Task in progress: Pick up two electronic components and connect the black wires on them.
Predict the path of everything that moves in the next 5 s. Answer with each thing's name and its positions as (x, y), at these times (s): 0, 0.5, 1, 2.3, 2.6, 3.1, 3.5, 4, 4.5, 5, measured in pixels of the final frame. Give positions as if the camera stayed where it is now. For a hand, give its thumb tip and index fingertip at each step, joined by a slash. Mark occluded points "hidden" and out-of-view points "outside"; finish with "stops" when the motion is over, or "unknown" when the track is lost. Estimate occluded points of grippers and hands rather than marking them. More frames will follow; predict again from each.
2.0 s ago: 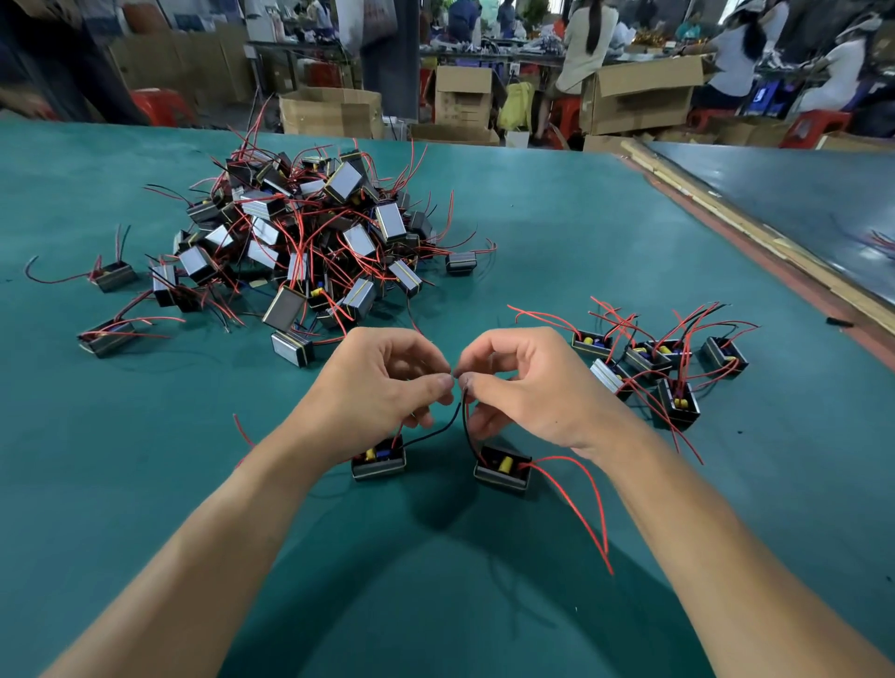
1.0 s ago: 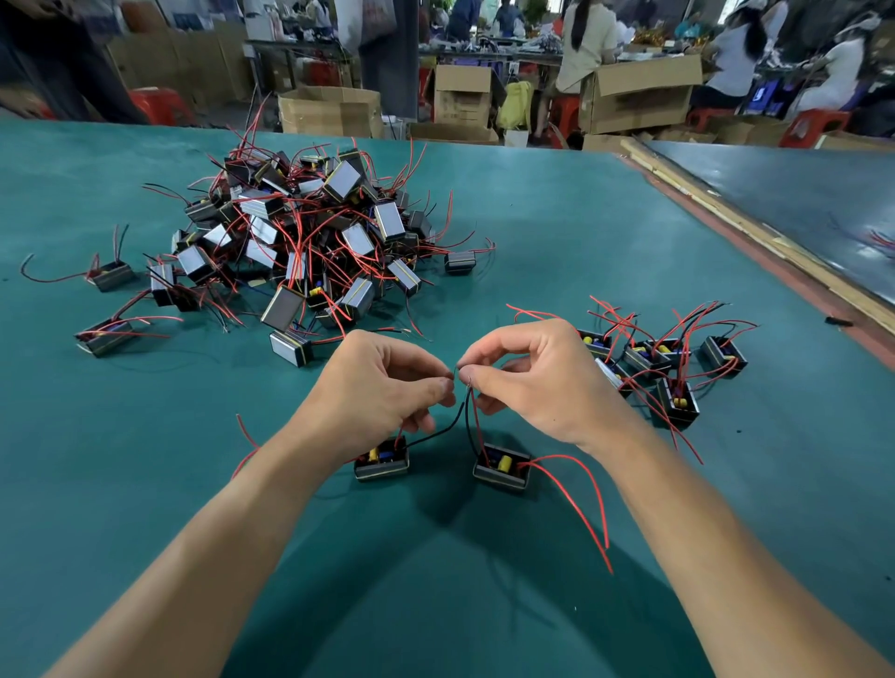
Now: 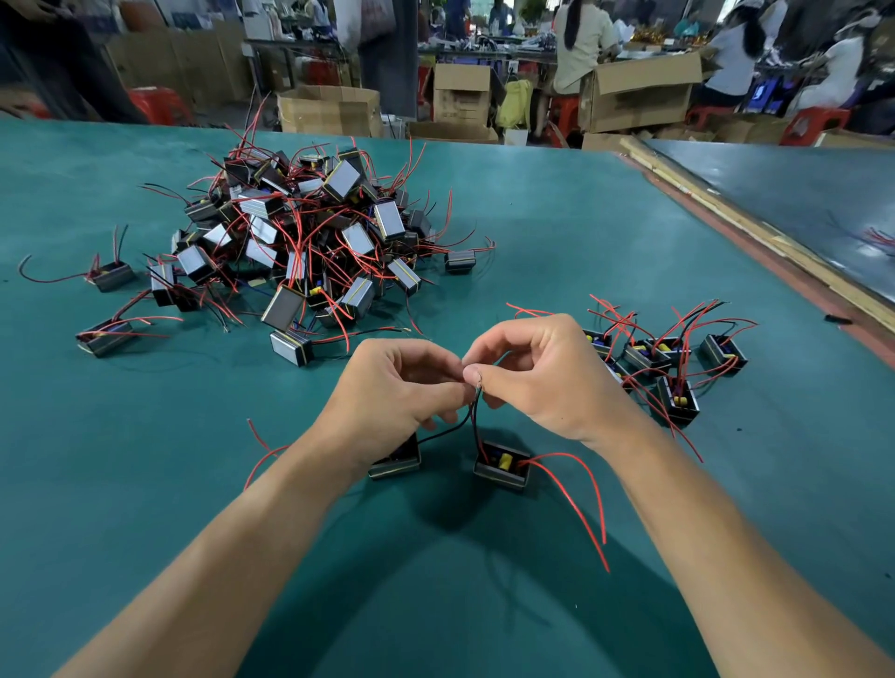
black electronic module with red and black wires: (502, 467) (502, 468) (501, 469) (503, 467) (501, 468) (502, 465) (503, 464) (484, 467) (480, 472) (472, 472)
left hand: (471, 395)/(469, 389) (468, 398)/(468, 390) (469, 403)/(462, 394) (458, 389)/(459, 402) (462, 393)/(461, 402) (458, 386)/(456, 396) (454, 385)/(455, 393) (453, 387)/(459, 396) (456, 391)/(462, 403) (458, 392)/(461, 405)
right hand: (468, 373)/(468, 374) (474, 380)/(460, 378) (473, 385)/(469, 391) (465, 386)/(468, 384) (468, 383)/(475, 394) (473, 369)/(469, 375) (469, 376)/(468, 387) (471, 382)/(465, 375) (467, 390)/(466, 385) (466, 393)/(475, 398)

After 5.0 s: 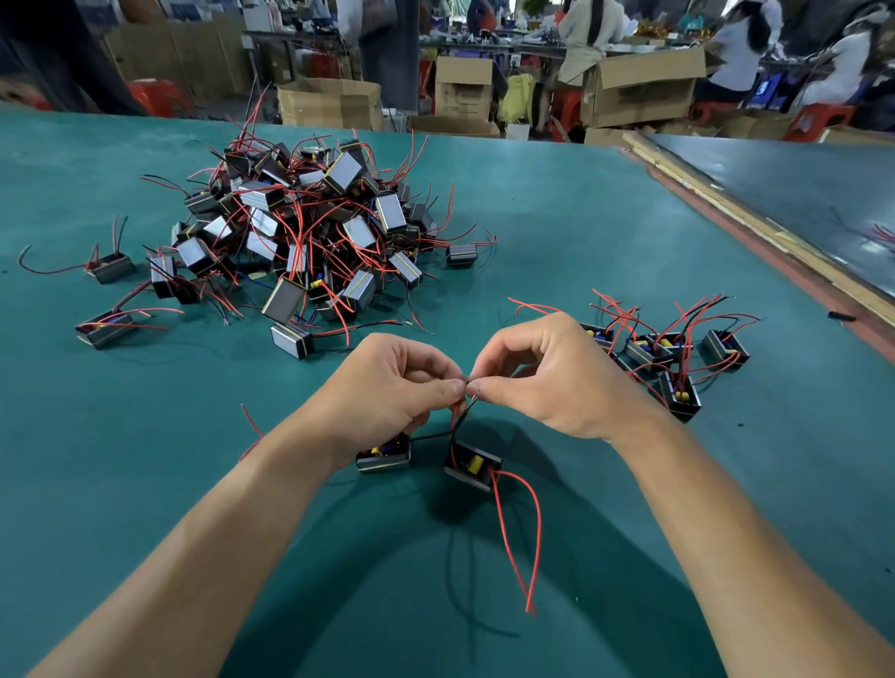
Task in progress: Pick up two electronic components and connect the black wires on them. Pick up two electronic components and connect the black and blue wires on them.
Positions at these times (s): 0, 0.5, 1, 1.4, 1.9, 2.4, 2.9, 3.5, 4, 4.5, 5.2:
black electronic module with red and black wires: (383, 453) (388, 444) (394, 434) (398, 427) (401, 434) (404, 429) (408, 423) (394, 415) (396, 434) (579, 323) (576, 337)
black electronic module with red and black wires: (473, 466) (479, 459) (482, 456) (459, 445) (446, 448) (446, 448) (451, 443) (451, 419) (447, 424) (516, 402) (619, 371)
small electronic module with blue wire: (292, 340) (292, 340) (292, 340) (292, 340) (292, 340) (292, 340) (292, 340) (292, 340) (292, 340) (308, 333) (322, 332)
left hand: (459, 385)/(462, 399) (459, 372)/(463, 384) (458, 368)/(462, 378) (449, 362)/(456, 373) (456, 376)/(460, 387) (459, 385)/(466, 392) (455, 357)/(453, 375) (448, 348)/(444, 357) (461, 354)/(448, 364) (331, 338)/(300, 274) (308, 356)/(337, 311)
right hand: (467, 387)/(477, 392) (468, 370)/(471, 382) (470, 361)/(478, 371) (461, 361)/(467, 365) (466, 373)/(477, 391) (468, 376)/(476, 397) (458, 392)/(461, 405) (398, 443)/(426, 418) (395, 447)/(411, 431) (556, 308)/(602, 285) (459, 369)/(480, 297)

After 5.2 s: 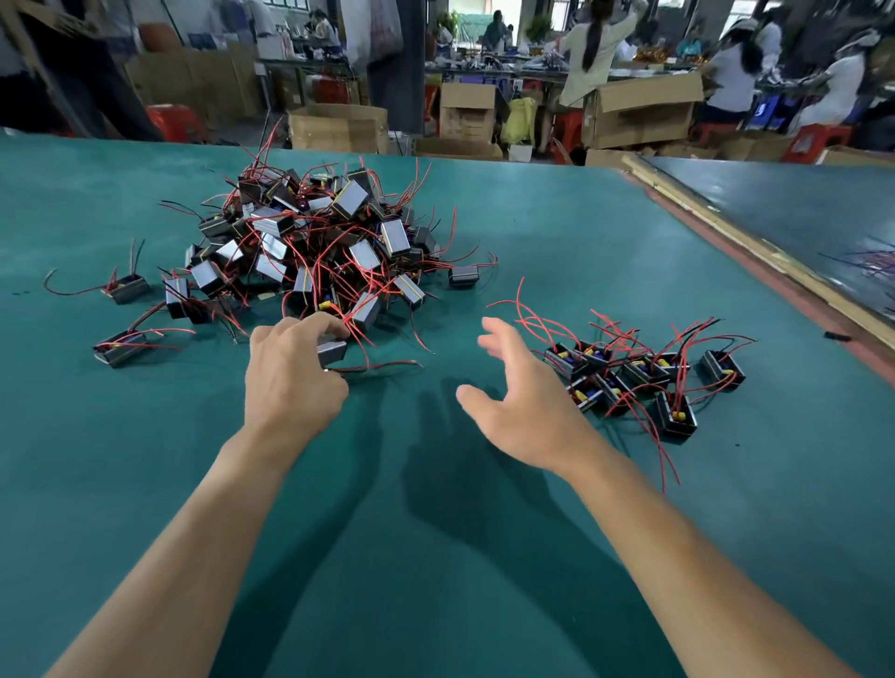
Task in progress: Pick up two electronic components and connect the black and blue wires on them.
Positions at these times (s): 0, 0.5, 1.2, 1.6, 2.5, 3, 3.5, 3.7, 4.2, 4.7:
black electronic module with long red wires: hidden hidden (414, 410) (401, 397) (399, 433) (415, 440) (397, 443) (393, 442) (402, 439) (411, 438)
small electronic module with blue wire: (329, 352) (311, 348) (464, 426) (474, 417) (476, 439) (506, 383) (522, 374) (497, 399) (486, 414) (485, 416)
left hand: (314, 375)/(343, 332) (304, 377)/(310, 327) (436, 399)/(422, 381) (423, 407)/(422, 372) (430, 372)/(419, 394) (409, 385)/(420, 387) (383, 421)/(410, 375) (377, 427)/(417, 367) (403, 410)/(397, 385) (406, 402)/(410, 382)
right hand: (460, 389)/(481, 319) (493, 366)/(509, 317) (478, 361)/(469, 380) (463, 383)/(459, 373) (476, 360)/(488, 377) (521, 318)/(524, 332) (531, 312)/(535, 325) (504, 345)/(502, 348) (490, 370)/(492, 371) (509, 395)/(475, 400)

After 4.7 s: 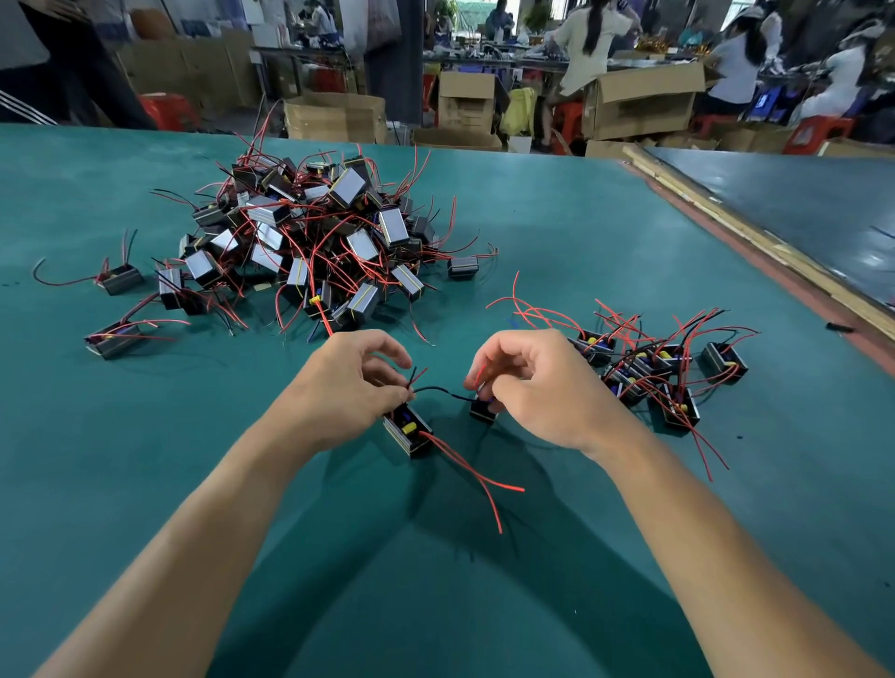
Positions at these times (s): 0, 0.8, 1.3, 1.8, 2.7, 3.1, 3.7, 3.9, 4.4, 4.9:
black electronic module with long red wires: (408, 431) (425, 441) (438, 453) (433, 453) (423, 438) (416, 437) (405, 439) (406, 441) (405, 452) (412, 450)
small electronic module with blue wire: (484, 408) (480, 419) (477, 425) (472, 407) (475, 421) (474, 418) (475, 417) (474, 418) (471, 421) (476, 425)
left hand: (404, 395)/(408, 374) (420, 413)/(415, 399) (430, 396)/(423, 395) (442, 403)/(433, 393) (449, 384)/(448, 385) (451, 386)/(449, 392) (451, 390)/(450, 397) (452, 391)/(451, 401) (449, 414)/(451, 419) (453, 407)/(456, 413)
right hand: (508, 388)/(474, 392) (439, 416)/(460, 436) (446, 393)/(485, 420) (460, 365)/(463, 375) (454, 388)/(457, 395) (451, 388)/(456, 387) (461, 382)/(451, 384) (454, 382)/(442, 377) (458, 398)/(458, 405) (464, 406)/(470, 415)

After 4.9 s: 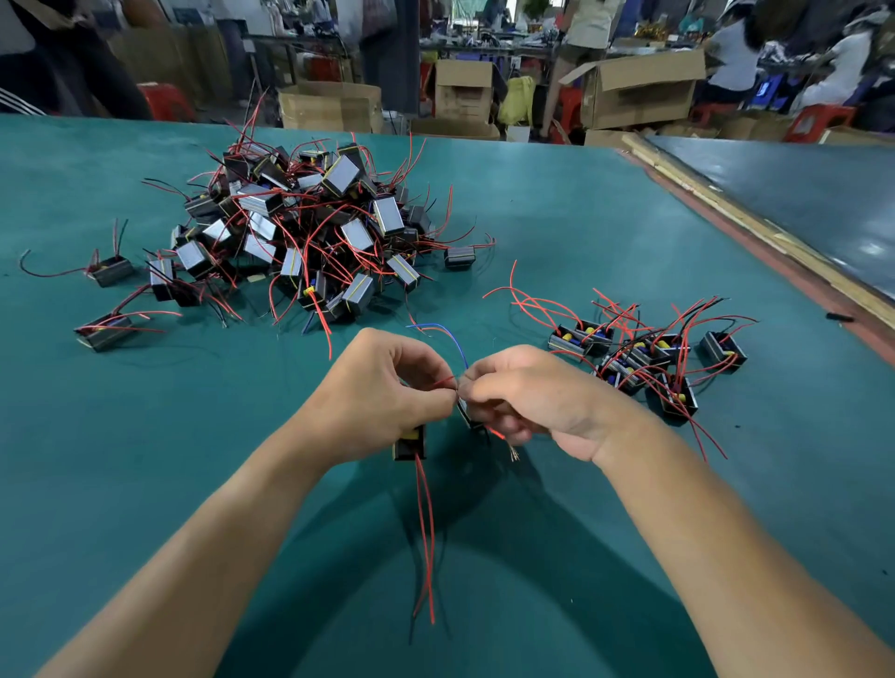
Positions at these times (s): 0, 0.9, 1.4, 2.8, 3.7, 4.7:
left hand: (450, 397)/(452, 403) (445, 404)/(450, 410) (466, 384)/(463, 388) (448, 381)/(446, 392) (449, 391)/(450, 400) (433, 386)/(429, 379)
right hand: (461, 396)/(467, 405) (452, 393)/(450, 391) (465, 378)/(473, 391) (454, 383)/(457, 382) (443, 381)/(466, 397) (496, 449)/(485, 432)

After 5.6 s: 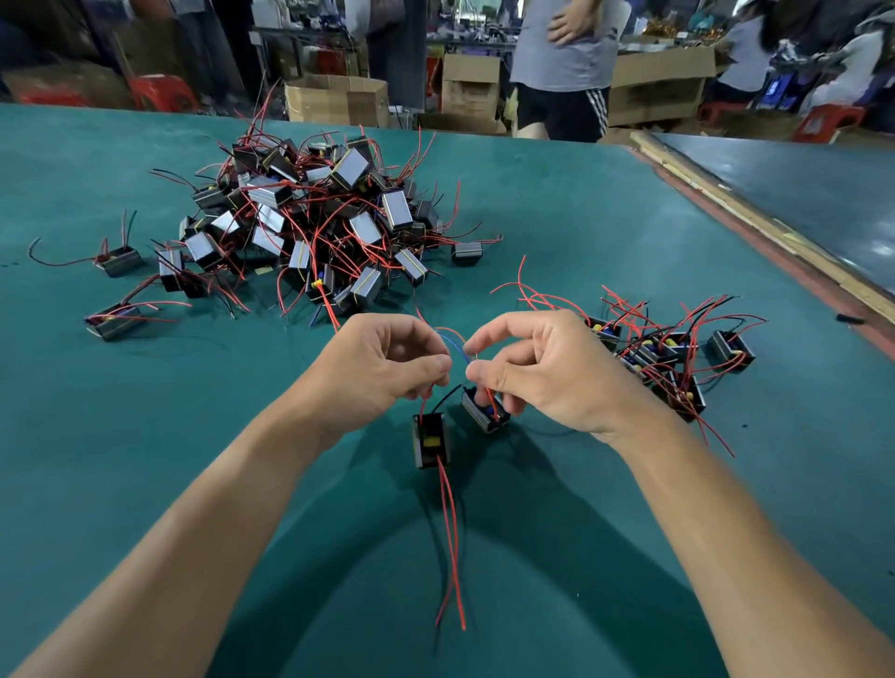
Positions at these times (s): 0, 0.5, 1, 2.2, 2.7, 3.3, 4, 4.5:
black electronic module with long red wires: (431, 439) (432, 444) (436, 445) (410, 459) (404, 452) (411, 445) stops
left hand: (443, 364)/(443, 366) (462, 380)/(452, 371) (465, 375)/(455, 372) (462, 390)/(464, 403) (460, 394)/(459, 408) (459, 385)/(457, 398) (466, 390)/(472, 402) (458, 378)/(458, 391)
right hand: (467, 369)/(470, 364) (465, 372)/(466, 371) (459, 382)/(458, 359) (459, 377)/(448, 364) (464, 390)/(477, 410) (472, 375)/(475, 378) (466, 367)/(484, 395) (474, 374)/(466, 377)

